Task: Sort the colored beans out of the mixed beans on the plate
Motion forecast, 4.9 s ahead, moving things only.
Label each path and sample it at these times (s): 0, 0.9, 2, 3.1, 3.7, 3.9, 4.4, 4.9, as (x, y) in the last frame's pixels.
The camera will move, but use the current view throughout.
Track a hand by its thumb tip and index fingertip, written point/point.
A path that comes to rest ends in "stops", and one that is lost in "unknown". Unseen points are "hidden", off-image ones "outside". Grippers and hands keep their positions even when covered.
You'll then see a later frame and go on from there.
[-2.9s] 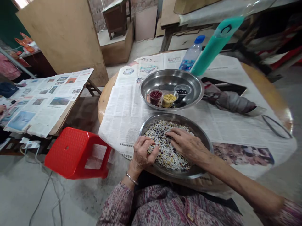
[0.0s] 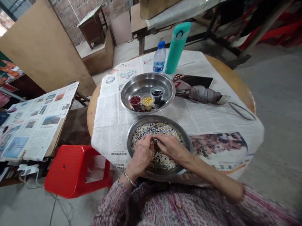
left hand: (149, 144)/(155, 142) (167, 161)/(170, 157) (161, 144)/(166, 144) (146, 149)/(149, 152) (145, 155)/(146, 158) stops
right hand: (158, 142)/(151, 139) (177, 147)/(166, 142) (179, 149)/(173, 147) (172, 149)/(167, 148) (153, 137)/(149, 135) (142, 147)/(136, 142) (164, 141)/(162, 137) (168, 162)/(171, 167)

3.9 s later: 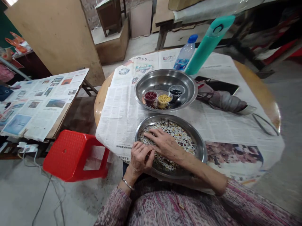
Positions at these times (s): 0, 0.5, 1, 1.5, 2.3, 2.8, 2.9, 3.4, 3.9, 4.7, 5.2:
black bean: hidden hidden hidden hidden (171, 108) (173, 92) (172, 93) (172, 92) hidden hidden hidden
right hand: (150, 143)/(144, 137) (174, 141)/(172, 137) (175, 162)/(177, 168) (165, 137)/(158, 134) (172, 110)/(168, 110) (175, 92)/(171, 92) (174, 93)/(171, 93) (175, 91)/(172, 93) (163, 156)/(162, 159) (157, 148)/(156, 148) (158, 145)/(158, 143)

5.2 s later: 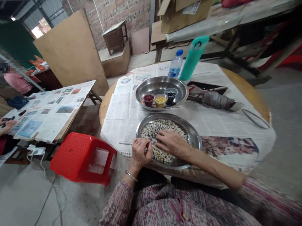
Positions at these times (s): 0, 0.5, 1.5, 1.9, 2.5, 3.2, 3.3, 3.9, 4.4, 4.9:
right hand: (158, 141)/(158, 140) (150, 141)/(149, 142) (165, 137)/(161, 134) (161, 143)/(160, 147) (166, 131)/(162, 132) (149, 144)/(146, 144) (148, 141)/(145, 139) (172, 155)/(160, 154) (161, 126)/(160, 125) (162, 144)/(158, 142)

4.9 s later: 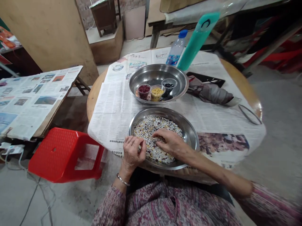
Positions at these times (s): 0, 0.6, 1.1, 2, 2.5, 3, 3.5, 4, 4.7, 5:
left hand: (144, 142)/(145, 144) (144, 142)/(145, 144) (144, 142)/(145, 144) (143, 141)/(144, 143) (171, 161)/(176, 159) (156, 131)/(153, 124) (168, 147)/(169, 147) (167, 150)/(166, 149) (162, 132)/(165, 131) (160, 143)/(165, 144)
right hand: (156, 141)/(151, 139) (155, 144)/(154, 144) (159, 138)/(152, 138) (156, 139)/(151, 141) (171, 136)/(168, 139) (174, 136)/(176, 143) (177, 136)/(177, 137) (177, 138)/(176, 139) (178, 135)/(174, 134) (178, 135)/(174, 134)

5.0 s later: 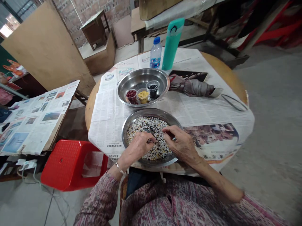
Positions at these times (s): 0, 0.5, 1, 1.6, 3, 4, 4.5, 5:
left hand: (152, 142)/(157, 143) (154, 142)/(160, 143) (151, 128)/(155, 127) (165, 146)/(168, 146) (147, 142)/(148, 136) (142, 142)/(140, 134) (160, 135)/(163, 124) (152, 139)/(155, 141)

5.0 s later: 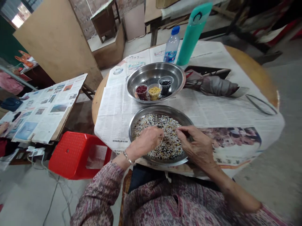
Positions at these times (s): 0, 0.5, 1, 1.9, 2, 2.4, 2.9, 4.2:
left hand: (160, 137)/(162, 139) (160, 144)/(165, 147) (160, 131)/(162, 128) (145, 132)/(153, 133) (145, 136)/(151, 138) (145, 141)/(145, 143) (141, 140)/(144, 142) (140, 139)/(142, 135)
right hand: (177, 131)/(175, 131) (177, 131)/(174, 131) (177, 131)/(175, 131) (176, 132)/(174, 132) (174, 133)/(173, 133) (154, 151)/(152, 154) (154, 120)/(152, 117) (147, 149)/(142, 149)

